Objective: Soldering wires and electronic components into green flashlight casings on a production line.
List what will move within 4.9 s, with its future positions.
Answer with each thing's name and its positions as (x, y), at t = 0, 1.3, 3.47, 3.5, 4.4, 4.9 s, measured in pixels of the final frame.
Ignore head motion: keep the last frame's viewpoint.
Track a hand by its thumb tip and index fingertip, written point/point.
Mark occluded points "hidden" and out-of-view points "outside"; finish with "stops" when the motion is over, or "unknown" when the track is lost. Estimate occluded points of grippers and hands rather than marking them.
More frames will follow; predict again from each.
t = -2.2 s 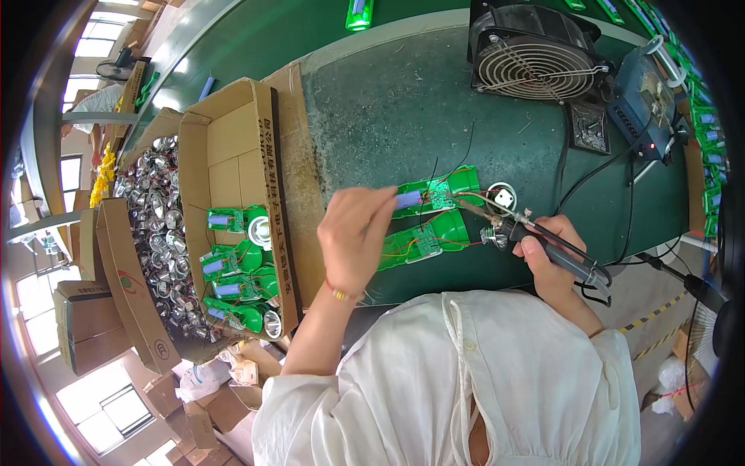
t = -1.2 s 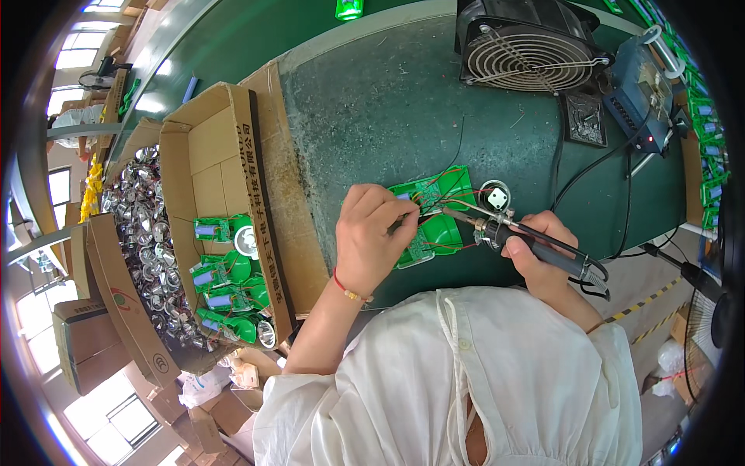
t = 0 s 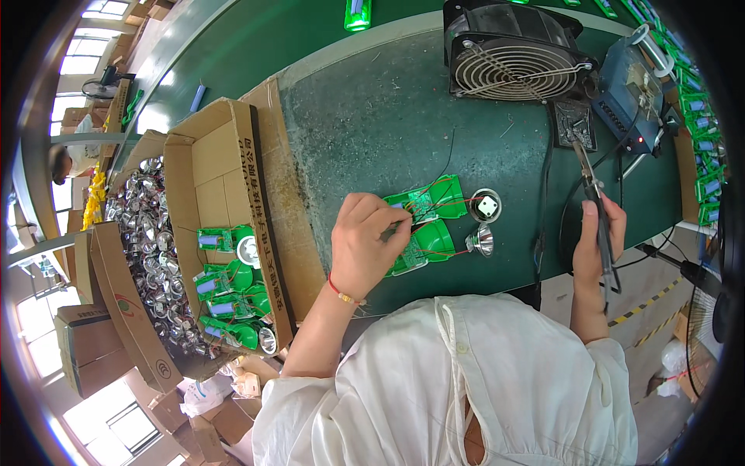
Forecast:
soldering iron with solder feeder: (598, 212) (548, 226) (556, 217) (557, 217) (559, 221) (552, 256)
green flashlight casing with wired reflector: (419, 203) (302, 20) stops
green flashlight casing with wired reflector: (417, 250) (417, 250) (396, 229) (397, 229) (399, 235) (433, 217)
blue cylindrical battery: (198, 98) hidden (372, 256) (373, 256) (371, 256) (411, 236)
left hand: (402, 220)/(403, 215) (209, 89)/(208, 91) (362, 260)/(362, 243) (362, 262)/(362, 245) (364, 256)/(367, 240) (395, 228)/(401, 214)
right hand: (589, 202)/(599, 192) (541, 230)/(550, 217) (545, 206)/(544, 199) (545, 207)/(545, 199) (547, 210)/(548, 202) (546, 251)/(548, 241)

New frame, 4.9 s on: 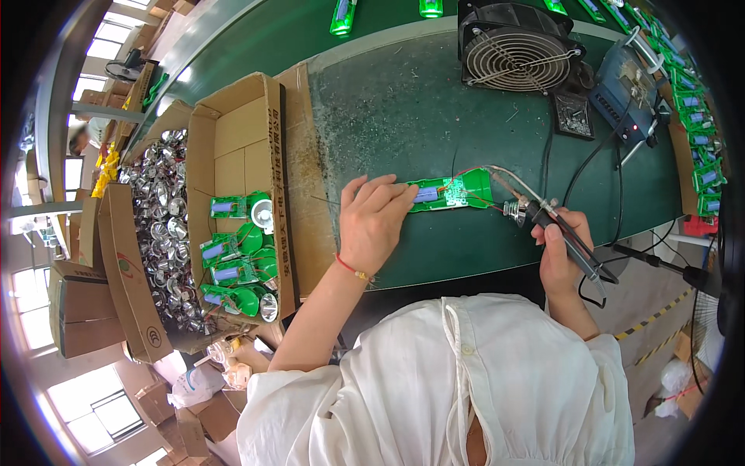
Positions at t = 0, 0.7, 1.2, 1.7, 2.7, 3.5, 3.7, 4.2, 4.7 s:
soldering iron with solder feeder: (556, 230) (560, 236) (542, 245) stops
left hand: (407, 202)/(414, 188) (431, 150)/(410, 119) (446, 197)/(447, 190) (438, 200)/(437, 199) (436, 199)/(436, 197) (434, 203)/(436, 193) (437, 206)/(439, 199) (436, 209)/(437, 205) (437, 211)/(438, 208)
right hand: (551, 222)/(553, 216) (554, 229)/(556, 221) (528, 242)/(534, 229) (512, 241)/(522, 233) (531, 239)/(537, 233) (524, 248)/(534, 238) (526, 248)/(535, 239) (526, 239)/(533, 234) (524, 241)/(531, 236)

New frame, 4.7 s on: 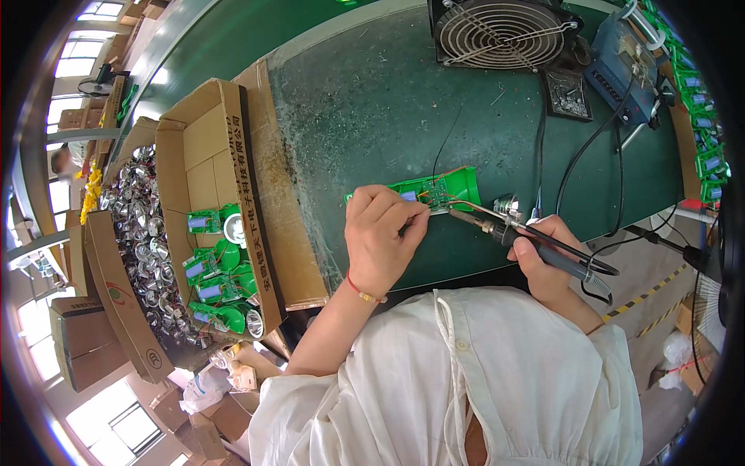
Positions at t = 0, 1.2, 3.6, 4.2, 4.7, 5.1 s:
soldering iron with solder feeder: (531, 245) (561, 191) (577, 208) (552, 194) (525, 183) (525, 179)
green flashlight casing with wired reflector: (423, 193) (292, 2) outside stops
blue cylindrical battery: (407, 196) (289, 7) outside stops
left hand: (418, 210)/(418, 208) (311, 22)/(285, 21) (382, 169)/(377, 135) (417, 156)/(418, 149) (410, 155)/(405, 151) (412, 157)/(407, 153)
right hand: (516, 239)/(524, 234) (546, 181)/(549, 179) (572, 195)/(572, 191) (536, 184)/(542, 177) (503, 172)/(509, 168) (506, 165)/(510, 164)

